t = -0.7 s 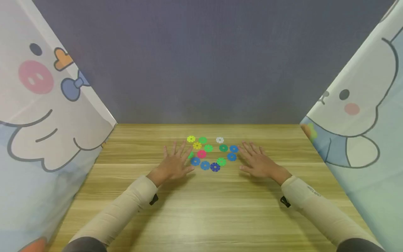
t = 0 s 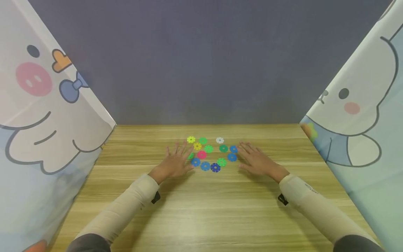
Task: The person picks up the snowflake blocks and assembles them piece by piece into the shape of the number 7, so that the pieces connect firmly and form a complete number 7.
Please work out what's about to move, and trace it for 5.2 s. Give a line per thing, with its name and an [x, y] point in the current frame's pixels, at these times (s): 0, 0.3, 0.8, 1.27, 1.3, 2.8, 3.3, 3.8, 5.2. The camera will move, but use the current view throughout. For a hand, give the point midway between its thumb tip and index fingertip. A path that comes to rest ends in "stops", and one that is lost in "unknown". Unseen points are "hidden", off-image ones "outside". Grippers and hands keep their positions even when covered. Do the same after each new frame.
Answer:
light green snowflake block: [191, 156] [191, 156] [190, 156] [190, 155] [190, 155] [196, 155] [203, 156] [209, 156] [213, 157]
blue snowflake block: [232, 157] [232, 157] [232, 157] [232, 157] [232, 157] [232, 158] [226, 157] [222, 157] [220, 156]
left hand: [192, 158] [190, 155] [190, 158] [189, 159] [189, 159] [195, 155] [202, 155] [207, 156] [210, 157]
right hand: [239, 158] [236, 158] [232, 158] [232, 158] [232, 158] [233, 158] [228, 157] [224, 158] [221, 158]

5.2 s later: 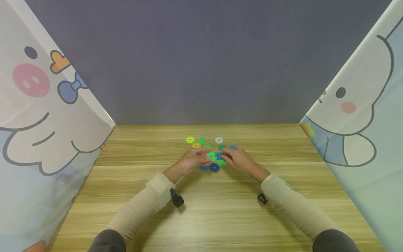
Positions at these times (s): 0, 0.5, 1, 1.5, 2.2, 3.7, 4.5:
light green snowflake block: [221, 163] [221, 163] [221, 163] [221, 163] [219, 161] [222, 155] [222, 154]
right hand: [220, 158] [218, 158] [220, 153] [225, 151] [219, 162] [224, 154] [223, 153]

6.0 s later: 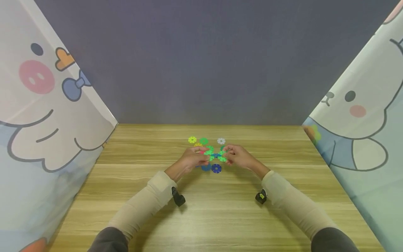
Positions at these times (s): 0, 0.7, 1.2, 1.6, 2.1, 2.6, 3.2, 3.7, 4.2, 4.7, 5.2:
right hand: [223, 156] [222, 157] [225, 153] [232, 147] [236, 149] [235, 151] [236, 154] [235, 155] [233, 157] stops

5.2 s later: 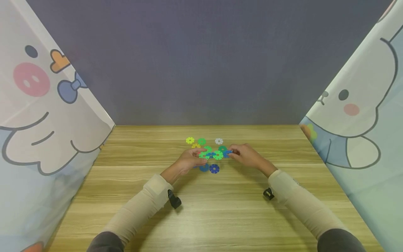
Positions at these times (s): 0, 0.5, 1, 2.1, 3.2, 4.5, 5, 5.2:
dark green snowflake block: [222, 148] [222, 148] [222, 148] [222, 148] [223, 149] [228, 159] [229, 154] [230, 154]

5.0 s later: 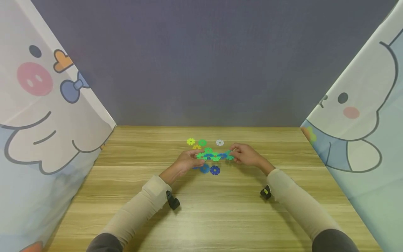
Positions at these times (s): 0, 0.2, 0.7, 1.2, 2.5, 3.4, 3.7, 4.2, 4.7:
light green snowflake block: [201, 156] [201, 156] [201, 156] [202, 156] [199, 155] [204, 157] [206, 166] [210, 177] [210, 183]
blue snowflake block: [208, 156] [208, 156] [208, 156] [209, 156] [206, 155] [210, 155] [212, 160] [214, 171] [212, 176]
light green snowflake block: [215, 157] [215, 157] [215, 158] [216, 157] [213, 155] [216, 154] [217, 158] [217, 164] [215, 169]
blue snowflake block: [223, 156] [223, 156] [223, 156] [223, 156] [220, 153] [222, 150] [222, 152] [220, 158] [217, 162]
dark green snowflake block: [229, 155] [230, 155] [231, 155] [230, 155] [226, 153] [226, 150] [227, 149] [223, 153] [219, 157]
left hand: [203, 158] [203, 158] [203, 158] [204, 158] [202, 156] [204, 158] [207, 159] [214, 157] [215, 157]
right hand: [230, 155] [230, 154] [231, 154] [231, 155] [227, 154] [228, 147] [228, 147] [222, 151] [218, 154]

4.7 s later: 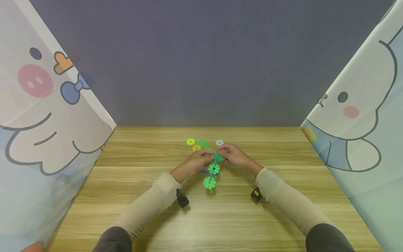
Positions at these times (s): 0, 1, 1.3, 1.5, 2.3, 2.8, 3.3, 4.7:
white snowflake block: [220, 142] [219, 142] [219, 143] [219, 142] [220, 143] [220, 147] [219, 147] [217, 156]
right hand: [218, 154] [219, 144] [220, 143] [220, 142] [221, 145] [222, 148] [221, 149] [218, 160]

